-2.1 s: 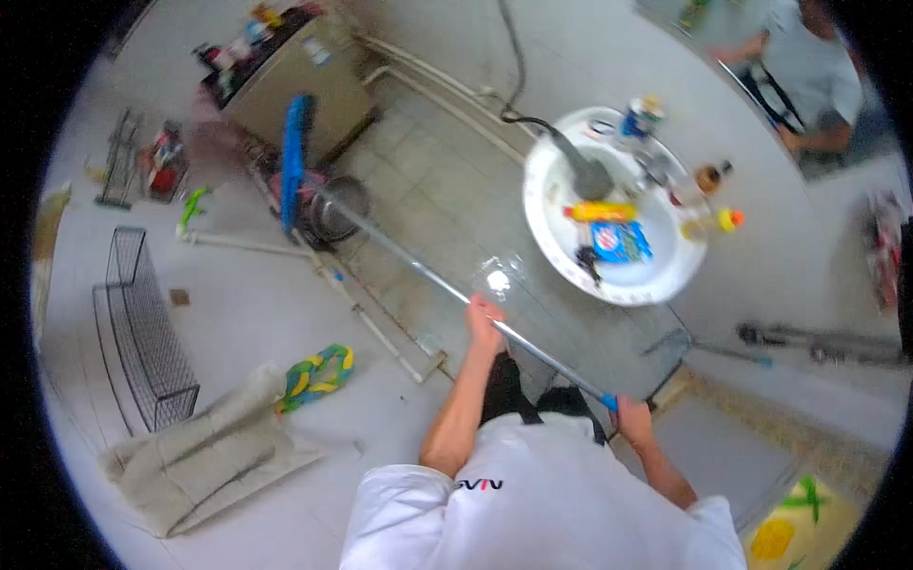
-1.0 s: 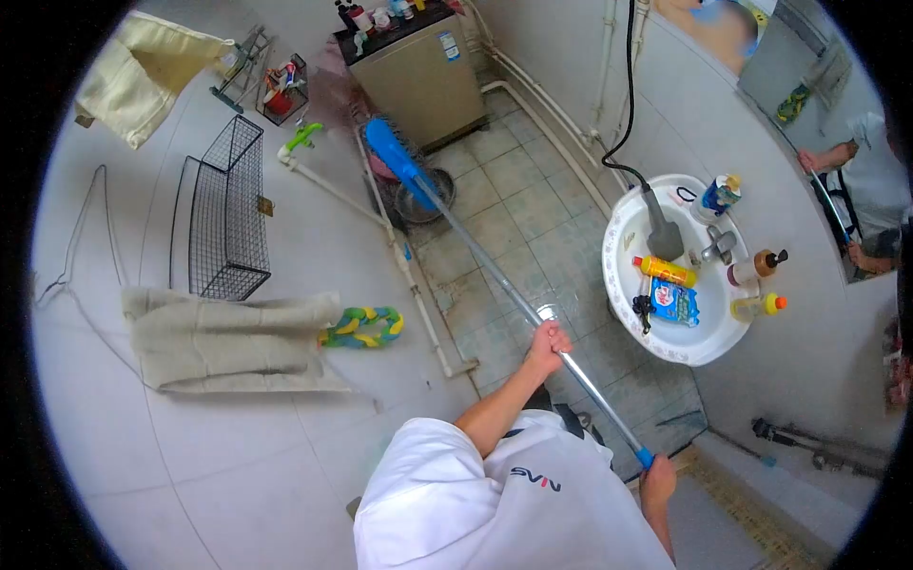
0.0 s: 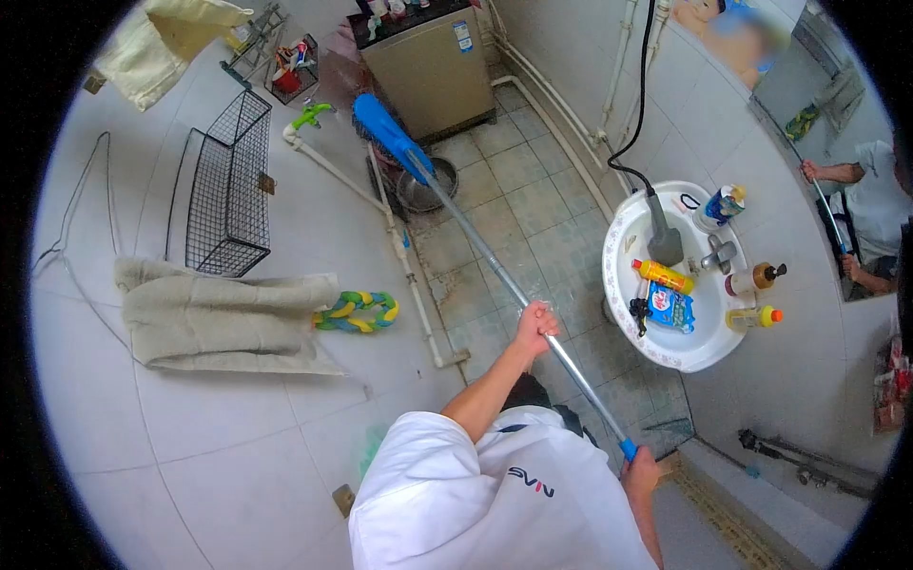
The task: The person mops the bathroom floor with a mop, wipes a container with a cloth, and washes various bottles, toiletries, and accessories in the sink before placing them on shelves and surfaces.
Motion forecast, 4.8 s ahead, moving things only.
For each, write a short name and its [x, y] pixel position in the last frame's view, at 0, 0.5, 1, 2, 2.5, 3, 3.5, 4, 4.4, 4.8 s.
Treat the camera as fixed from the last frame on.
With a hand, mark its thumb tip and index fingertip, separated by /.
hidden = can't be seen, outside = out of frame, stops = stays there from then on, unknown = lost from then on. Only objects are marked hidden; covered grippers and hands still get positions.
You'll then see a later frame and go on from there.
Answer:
blue flat mop with metal handle: [476, 241] [467, 243] [464, 246] [474, 264] [498, 289] [548, 347] [527, 235] [548, 245] [581, 353] [552, 253]
left hand: [546, 304]/[534, 317] [538, 308]/[527, 320] [535, 310]/[526, 320] [527, 302]/[519, 312] [535, 328]/[531, 338] [572, 391]/[569, 397] [543, 273]/[536, 274] [570, 304]/[565, 304] [607, 421]/[599, 420] [570, 300]/[565, 305]
right hand: [630, 459]/[638, 455] [623, 458]/[631, 454] [618, 458]/[627, 454] [613, 453]/[621, 449] [615, 483]/[625, 481] [602, 520]/[612, 521] [551, 335]/[558, 345] [579, 388]/[587, 394] [614, 514]/[617, 516] [577, 365]/[584, 380]

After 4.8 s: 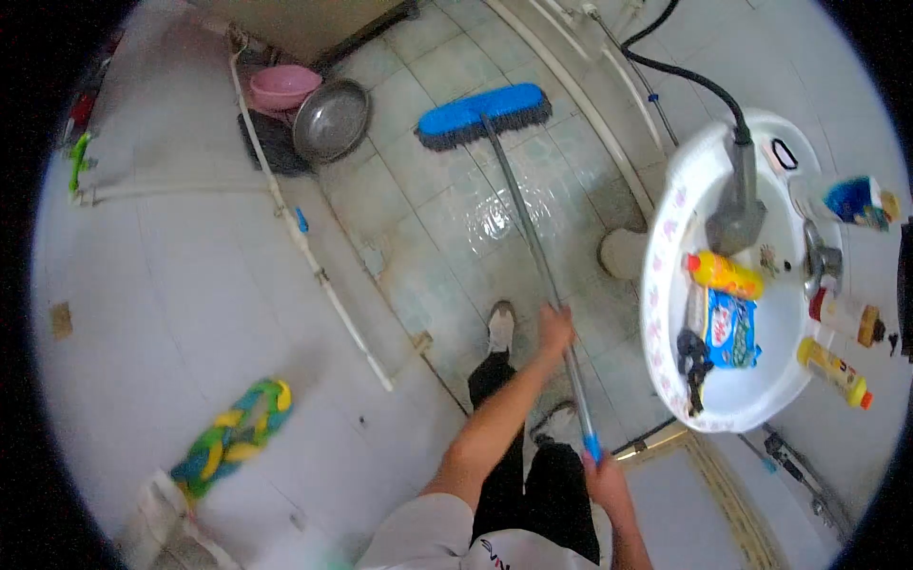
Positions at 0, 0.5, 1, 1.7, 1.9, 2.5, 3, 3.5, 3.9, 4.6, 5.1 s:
blue flat mop with metal handle: [528, 228] [461, 104] [544, 340] [426, 309] [458, 342] [457, 328] [502, 387] [574, 440] [511, 332] [530, 289] [479, 365]
left hand: [565, 303]/[557, 307] [495, 158]/[484, 165] [579, 379]/[574, 382] [450, 309]/[451, 317] [485, 342]/[483, 345] [499, 358]/[492, 359] [537, 409]/[531, 407] [606, 474]/[598, 475] [536, 348]/[525, 347] [562, 334]/[556, 336] [518, 394]/[519, 403]
right hand: [585, 452]/[595, 461] [503, 245]/[517, 266] [619, 561]/[627, 562] [512, 498]/[528, 500] [556, 523]/[568, 524] [562, 529]/[576, 530] [605, 557]/[616, 555] outside [591, 521]/[600, 524] [593, 524]/[602, 524] [596, 546]/[606, 539]

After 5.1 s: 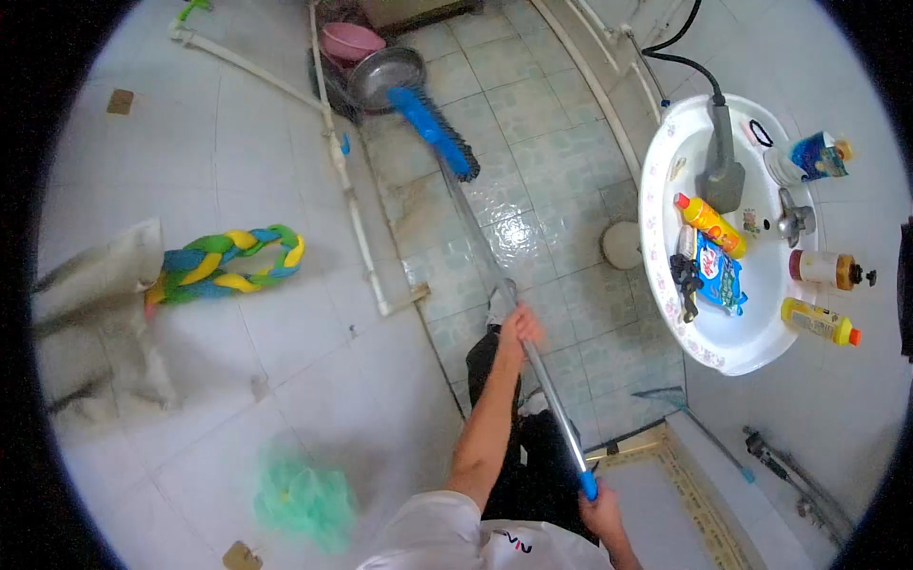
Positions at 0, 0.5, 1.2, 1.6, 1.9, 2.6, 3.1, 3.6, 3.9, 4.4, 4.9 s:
blue flat mop with metal handle: [492, 264] [462, 241] [471, 238] [466, 214] [447, 187] [385, 129] [315, 31] [265, 94] [310, 114] stops
left hand: [522, 303]/[521, 315] [490, 269]/[485, 279] [502, 268]/[505, 274] [455, 291]/[484, 299] [441, 223]/[477, 240] [373, 100]/[397, 107] outside [218, 41]/[208, 60] [200, 75]/[209, 85] [249, 105]/[251, 114] [418, 250]/[403, 250]
right hand: [580, 496]/[591, 490] [544, 421]/[555, 418] [558, 423]/[572, 426] [574, 409]/[578, 384] [512, 390]/[540, 314] [181, 68]/[239, 64] unknown

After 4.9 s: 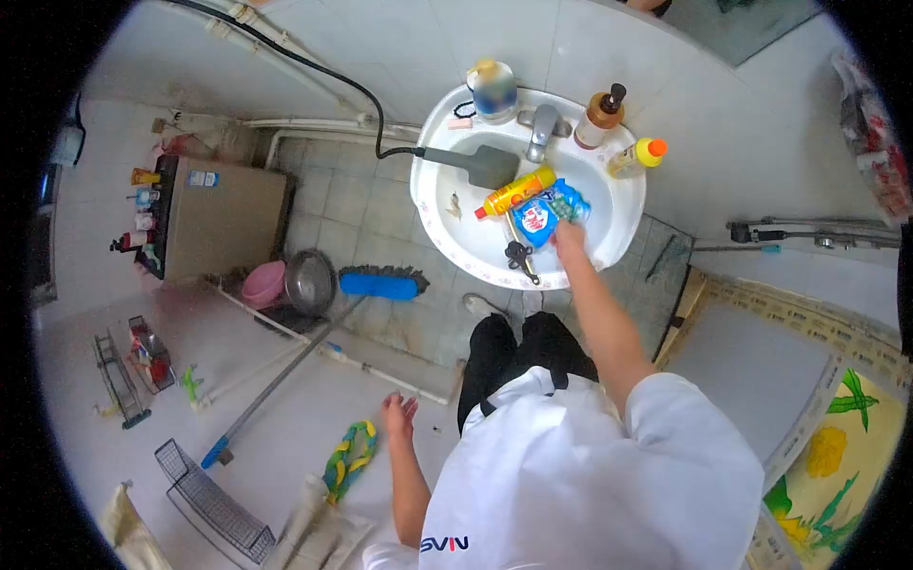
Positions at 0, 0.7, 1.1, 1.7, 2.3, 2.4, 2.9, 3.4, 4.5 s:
white door with floral glass panel: [792, 420] [792, 420] [792, 420] [792, 420] [792, 420] [792, 420] [792, 420] [792, 420] [809, 471]
left hand: [395, 391]/[393, 393] [411, 375]/[412, 374] [424, 392]/[428, 392] [450, 409]/[453, 409] [369, 400]/[363, 402] [267, 374]/[262, 377] [183, 372]/[185, 375] [267, 287]/[259, 283] [624, 377]/[631, 359]
right hand: [557, 215]/[553, 224] [595, 229]/[601, 225] [579, 278]/[583, 273] [567, 299]/[569, 296] [567, 315]/[572, 309] [567, 315]/[572, 312] [615, 384]/[622, 383] [611, 445]/[609, 449] [744, 493]/[740, 496]

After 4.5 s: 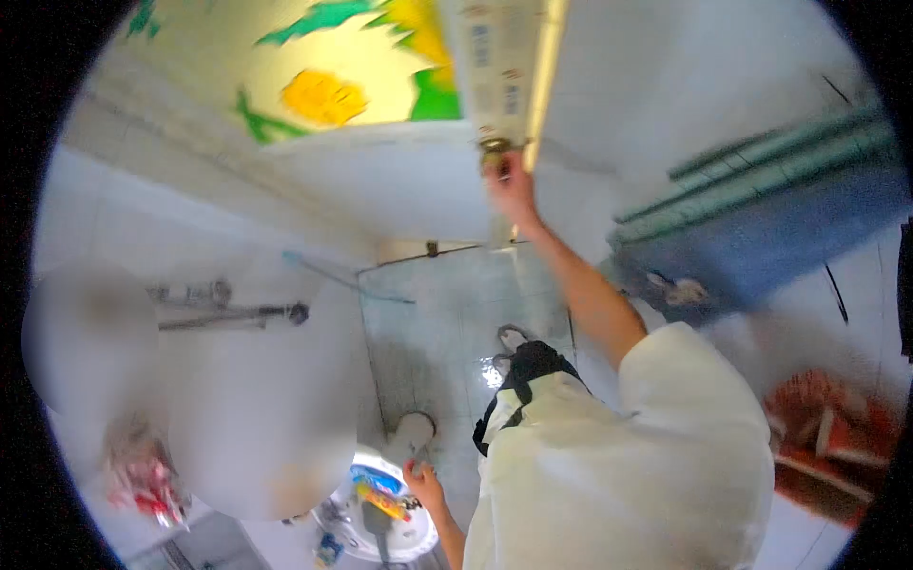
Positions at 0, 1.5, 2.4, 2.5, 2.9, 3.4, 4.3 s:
white door with floral glass panel: [357, 121] [284, 342] [317, 335] stops
left hand: [425, 464]/[411, 458] [392, 436]/[392, 438] [317, 214]/[319, 220] [314, 184]/[316, 190] [313, 140]/[316, 146] [295, 85]/[297, 91] [305, 6]/[306, 9]
right hand: [485, 167]/[498, 161] [492, 203]/[497, 207] [471, 111]/[474, 112] [460, 91]/[464, 93] [463, 86]/[472, 91] [400, 40]/[405, 44] [381, 7]/[382, 11]

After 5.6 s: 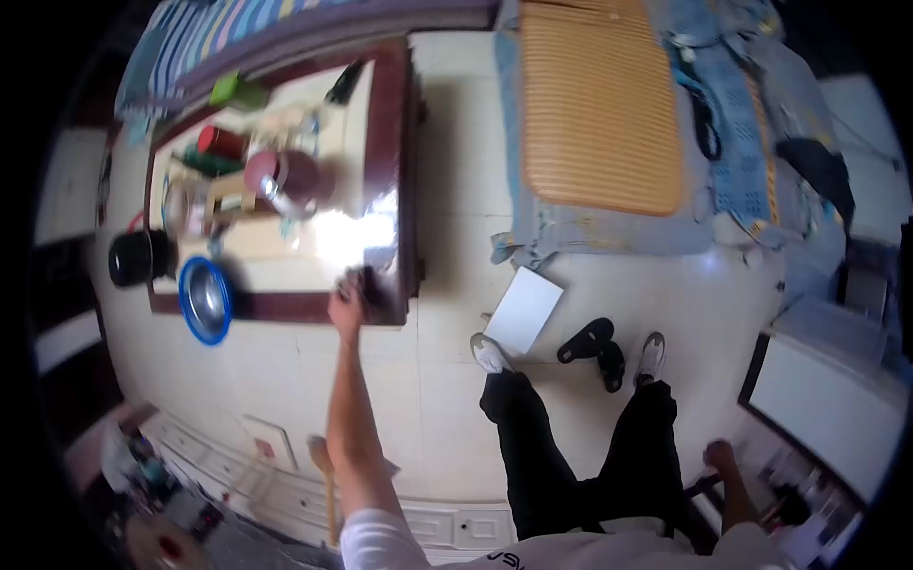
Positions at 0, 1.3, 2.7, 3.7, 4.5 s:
small brownish cloth: [364, 288] [809, 321] [769, 224] [749, 220] [742, 204]
red plastic container with lid: [769, 208] [769, 208] [770, 203] [784, 202] [757, 193]
left hand: [354, 285]/[348, 290] [822, 304]/[819, 311] [768, 201]/[759, 200] [786, 192]/[777, 190] [756, 181]/[747, 177]
right hand: [703, 455]/[706, 450] [822, 316]/[818, 312] [785, 223]/[780, 222] [764, 225]/[761, 223] [756, 212]/[754, 209]

